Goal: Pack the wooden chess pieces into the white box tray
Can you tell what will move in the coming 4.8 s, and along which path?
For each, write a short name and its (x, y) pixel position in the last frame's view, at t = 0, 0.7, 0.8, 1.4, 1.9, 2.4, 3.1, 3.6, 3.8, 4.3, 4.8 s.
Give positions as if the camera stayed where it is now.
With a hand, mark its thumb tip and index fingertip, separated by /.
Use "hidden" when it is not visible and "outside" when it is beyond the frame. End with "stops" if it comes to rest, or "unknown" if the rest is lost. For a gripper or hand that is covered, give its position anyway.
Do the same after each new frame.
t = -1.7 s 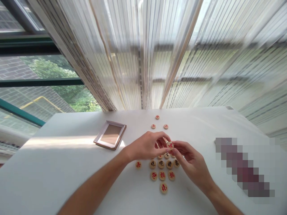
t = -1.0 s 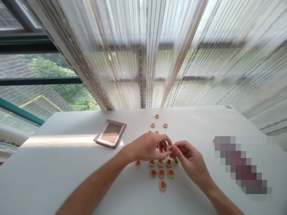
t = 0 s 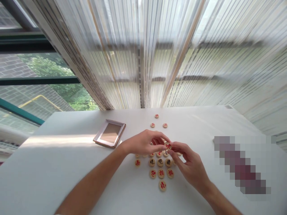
round wooden chess piece with red character: (169, 146) (168, 143) (164, 138) (154, 125) (152, 128) (149, 128) (146, 128) (145, 128) (145, 128) (144, 146) (144, 158)
left hand: (167, 149)/(171, 144) (173, 145)/(168, 143) (169, 140)/(166, 138) (155, 128)/(157, 123) (156, 133)/(155, 128) (155, 131)/(150, 129) (150, 125)/(148, 127) (147, 126)/(151, 126) (148, 131)/(151, 127) (147, 151)/(148, 147) (142, 160)/(146, 158)

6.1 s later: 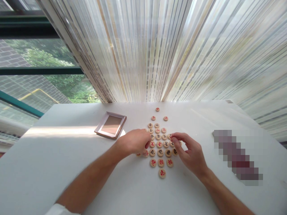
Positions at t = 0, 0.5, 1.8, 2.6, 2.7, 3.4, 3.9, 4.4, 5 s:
round wooden chess piece with red character: (153, 118) (153, 118) (152, 118) (144, 117) (143, 115) (169, 141) stops
left hand: (142, 152)/(145, 151) (147, 154)/(142, 148) (151, 119)/(153, 117) (145, 119)/(144, 120) (145, 118)/(144, 118) (169, 145)/(170, 143) (169, 147)/(167, 143) (169, 148)/(167, 142) (167, 148)/(167, 142)
right hand: (174, 139)/(172, 136) (174, 139)/(172, 137) (175, 138)/(172, 135) (175, 137)/(173, 135) (175, 137)/(173, 135) (174, 139)/(175, 139) (170, 142)/(171, 140) stops

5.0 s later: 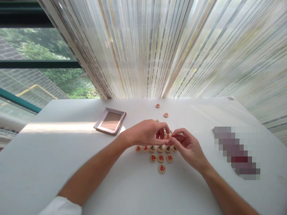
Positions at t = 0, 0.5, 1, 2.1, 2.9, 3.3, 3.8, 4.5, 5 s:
left hand: (168, 144)/(168, 138) (169, 145)/(168, 140) (170, 143)/(168, 136) (173, 139)/(167, 137) (166, 139)/(171, 134) (166, 139)/(171, 135) (169, 143)/(170, 138) (168, 142)/(167, 136) (167, 141)/(169, 135)

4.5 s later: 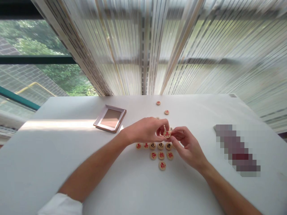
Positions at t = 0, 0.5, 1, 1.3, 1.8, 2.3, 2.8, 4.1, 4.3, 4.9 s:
left hand: (169, 140)/(167, 134) (168, 138)/(170, 133) (167, 137)/(172, 133) (167, 135)/(172, 132) (169, 137)/(172, 132) (174, 138)/(172, 132) (173, 132)/(171, 133) (172, 140)/(173, 133) (170, 142)/(173, 137) (172, 145)/(169, 138)

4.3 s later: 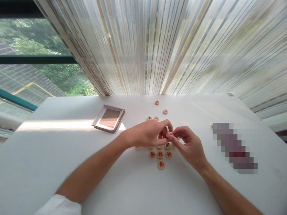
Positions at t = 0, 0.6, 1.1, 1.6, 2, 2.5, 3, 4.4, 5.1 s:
round wooden chess piece with red character: (170, 135) (169, 137) (145, 154) (143, 158) (145, 157) stops
left hand: (169, 141)/(172, 135) (170, 144)/(168, 137) (145, 159)/(147, 151) (143, 162)/(145, 154) (143, 161)/(147, 156) (143, 160)/(146, 155) (143, 160)/(146, 156) (141, 158)/(144, 153) (150, 112)/(151, 112)
right hand: (169, 136)/(173, 134) (172, 135)/(174, 136) (179, 128)/(179, 125) (178, 131)/(176, 129) (159, 159)/(152, 161) (159, 159)/(155, 165) (167, 145)/(162, 146) (176, 126)/(171, 126) (164, 110)/(163, 108)

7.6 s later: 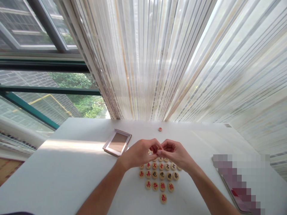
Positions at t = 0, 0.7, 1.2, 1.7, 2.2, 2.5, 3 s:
round wooden chess piece with red character: (161, 149) (155, 147) (160, 145) (160, 144) (161, 146) (163, 145) (163, 144)
left hand: (160, 156)/(161, 153) (157, 154)/(156, 148) (161, 149)/(161, 145) (164, 148)/(161, 143) (165, 148)/(161, 147) (159, 143)/(163, 143) (164, 151)/(165, 142)
right hand: (158, 153)/(160, 151) (161, 148)/(156, 147) (162, 148)/(163, 144) (163, 148)/(161, 143) (161, 152)/(162, 148) (164, 149)/(165, 145) (165, 145)/(165, 142)

